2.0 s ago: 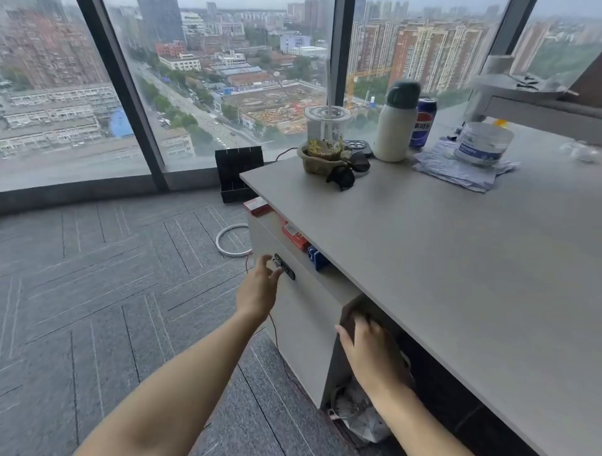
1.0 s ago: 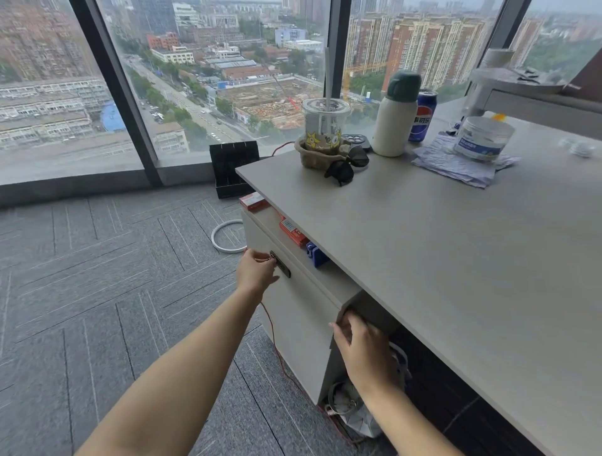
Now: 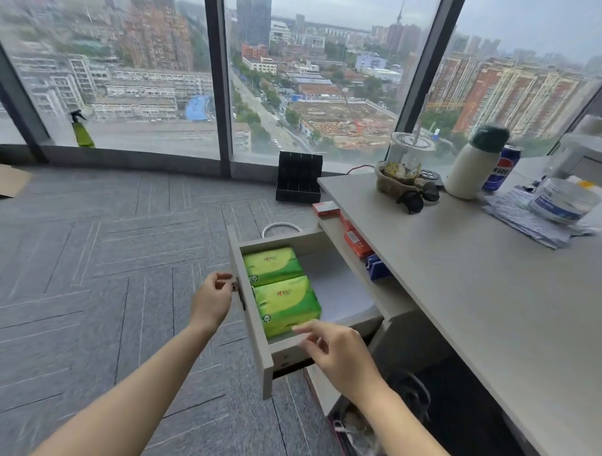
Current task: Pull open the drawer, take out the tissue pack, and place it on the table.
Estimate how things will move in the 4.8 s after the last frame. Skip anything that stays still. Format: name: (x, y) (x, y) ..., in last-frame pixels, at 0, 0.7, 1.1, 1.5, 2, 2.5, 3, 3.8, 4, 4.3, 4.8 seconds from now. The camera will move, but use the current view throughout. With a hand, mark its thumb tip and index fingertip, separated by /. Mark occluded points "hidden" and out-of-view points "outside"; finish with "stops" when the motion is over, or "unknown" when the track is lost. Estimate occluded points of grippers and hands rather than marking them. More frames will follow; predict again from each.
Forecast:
green tissue pack: (286, 305) (284, 305) (282, 309) (285, 301) (312, 238) (491, 278) (599, 370) (575, 366) stops
left hand: (231, 281)/(234, 278) (287, 320)/(280, 273) (284, 333)/(280, 281) (287, 322)/(289, 274) (307, 259)/(316, 203) (491, 299)/(529, 236) outside (398, 263)/(410, 246) (321, 253)/(332, 240) (274, 256)/(273, 239) (274, 266)/(268, 240)
right hand: (299, 341)/(292, 328) (303, 322)/(291, 271) (302, 325)/(293, 277) (303, 321)/(299, 276) (325, 263)/(329, 212) (532, 319)/(548, 247) outside (451, 297)/(453, 254) (366, 278)/(365, 241) (300, 275)/(298, 249) (285, 275)/(291, 244)

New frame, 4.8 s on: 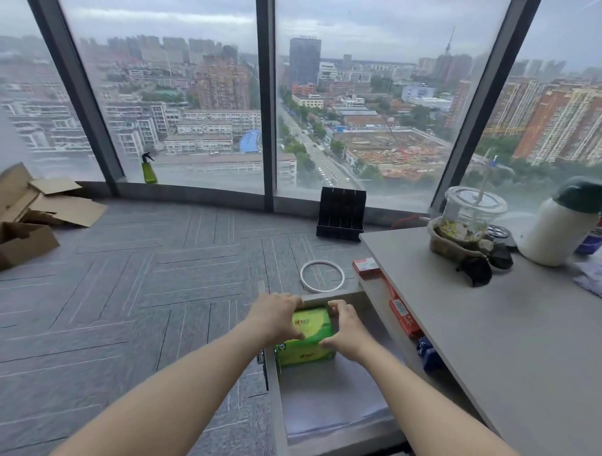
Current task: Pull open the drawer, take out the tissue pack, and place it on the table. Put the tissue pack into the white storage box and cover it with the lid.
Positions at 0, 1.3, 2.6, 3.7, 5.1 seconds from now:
grey cabinet drawer: (325, 381) (325, 381) (325, 381) (325, 381) (371, 381)
green tissue pack: (305, 336) (323, 332) (583, 407) (587, 400) (587, 400)
left hand: (307, 335)/(302, 301) (306, 353)/(320, 297) (568, 425)/(577, 346) (264, 422)/(268, 398) (362, 448)/(375, 387)
right hand: (319, 346)/(327, 307) (334, 360)/(342, 308) outside outside/(285, 440) outside

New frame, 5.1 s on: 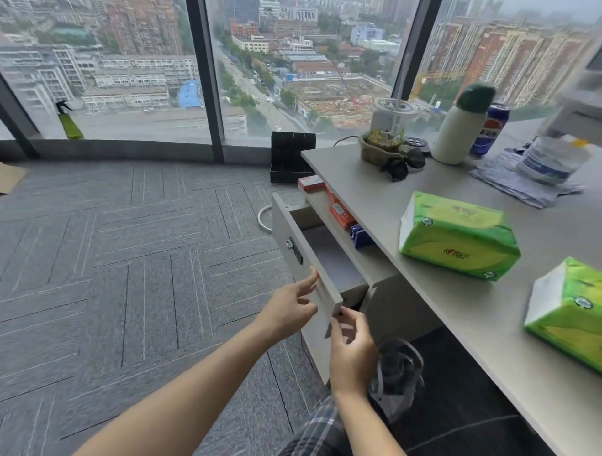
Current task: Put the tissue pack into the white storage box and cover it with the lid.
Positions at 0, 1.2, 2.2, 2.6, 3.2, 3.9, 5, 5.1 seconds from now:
grey cabinet drawer: (315, 263) (332, 247) (332, 247) (332, 247) hidden hidden hidden hidden
green tissue pack: (569, 312) (569, 312) outside outside hidden hidden hidden hidden
left hand: (309, 306)/(317, 265) (332, 256)/(341, 243) outside outside unknown
right hand: (332, 321)/(337, 312) (350, 284)/(348, 266) outside outside unknown

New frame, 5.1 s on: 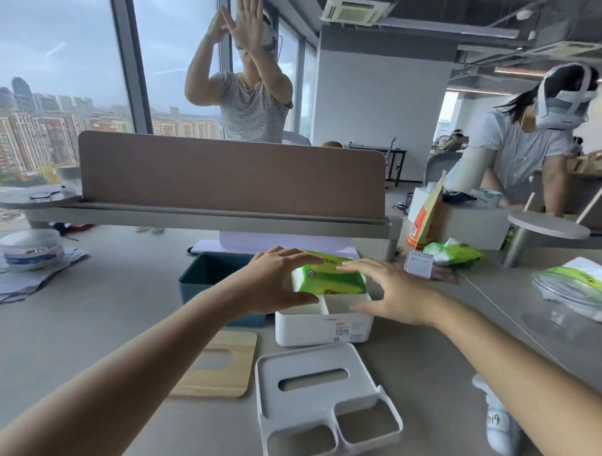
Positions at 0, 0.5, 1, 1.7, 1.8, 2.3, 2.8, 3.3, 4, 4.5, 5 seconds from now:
white slotted lid: (322, 400) (322, 400) (329, 384) (331, 314) (335, 306) (326, 251) (332, 249) (329, 257) (341, 275) (324, 281) (323, 279)
left hand: (318, 295)/(325, 255) (267, 401)/(301, 381) (277, 449)/(296, 408) (315, 260)/(323, 249) (322, 247)/(328, 239) (299, 276)/(261, 243) (314, 285)/(296, 254) (293, 252)/(287, 235) (320, 275)/(303, 256) (307, 280)/(291, 260) (305, 282)/(290, 259)
right hand: (350, 305)/(338, 266) (403, 407)/(371, 386) (407, 419)/(384, 390) (346, 290)/(342, 267) (336, 257)/(340, 248) (388, 233)/(389, 236) (383, 259)/(399, 248) (360, 272)/(374, 234) (369, 280)/(374, 258) (351, 284)/(356, 267) (352, 283)/(356, 267)

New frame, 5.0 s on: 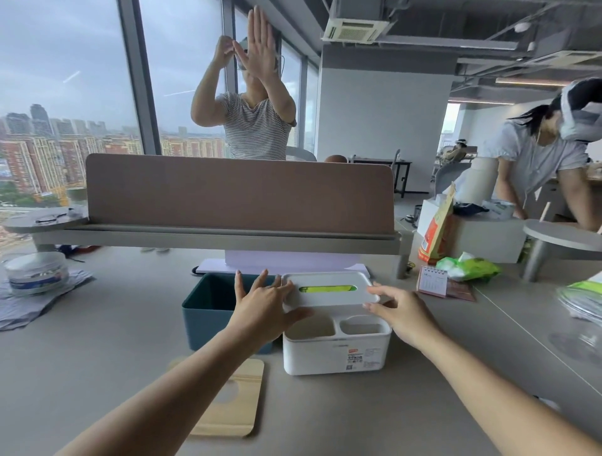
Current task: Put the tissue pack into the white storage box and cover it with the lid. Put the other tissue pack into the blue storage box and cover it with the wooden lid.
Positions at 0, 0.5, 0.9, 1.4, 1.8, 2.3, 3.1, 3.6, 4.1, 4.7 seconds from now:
green tissue pack: hidden hidden hidden hidden hidden hidden outside outside (4, 355) (228, 276)
white slotted lid: (332, 301) (331, 304) (333, 304) (345, 297) (346, 296) (327, 296) stops
left hand: (314, 305)/(298, 280) (315, 309)/(307, 278) (310, 313)/(307, 279) (328, 297)/(325, 273) (331, 300)/(324, 280) (257, 274)/(258, 254) outside outside outside (192, 293)/(206, 247)
right hand: (364, 305)/(366, 287) (369, 304)/(363, 287) (368, 310)/(364, 291) (384, 305)/(378, 294) (389, 295)/(380, 287) (296, 284)/(295, 268) outside outside (28, 370)/(18, 306) (239, 295)/(236, 251)

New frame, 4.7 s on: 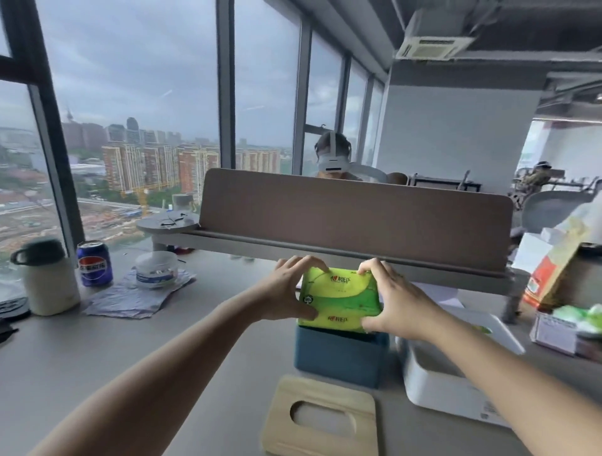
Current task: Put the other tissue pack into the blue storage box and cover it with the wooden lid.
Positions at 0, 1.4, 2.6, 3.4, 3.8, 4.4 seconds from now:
green tissue pack: (340, 299) (338, 313) stops
wooden slotted lid: (322, 420) (322, 420) (338, 355) (341, 317) stops
left hand: (312, 313)/(326, 269) (301, 415)/(307, 377) (312, 403)/(317, 305) (321, 333)/(323, 275) stops
right hand: (362, 324)/(359, 277) (358, 438)/(349, 393) (387, 420)/(371, 320) (375, 340)/(369, 282) (373, 335)/(362, 280) (375, 338)/(362, 283)

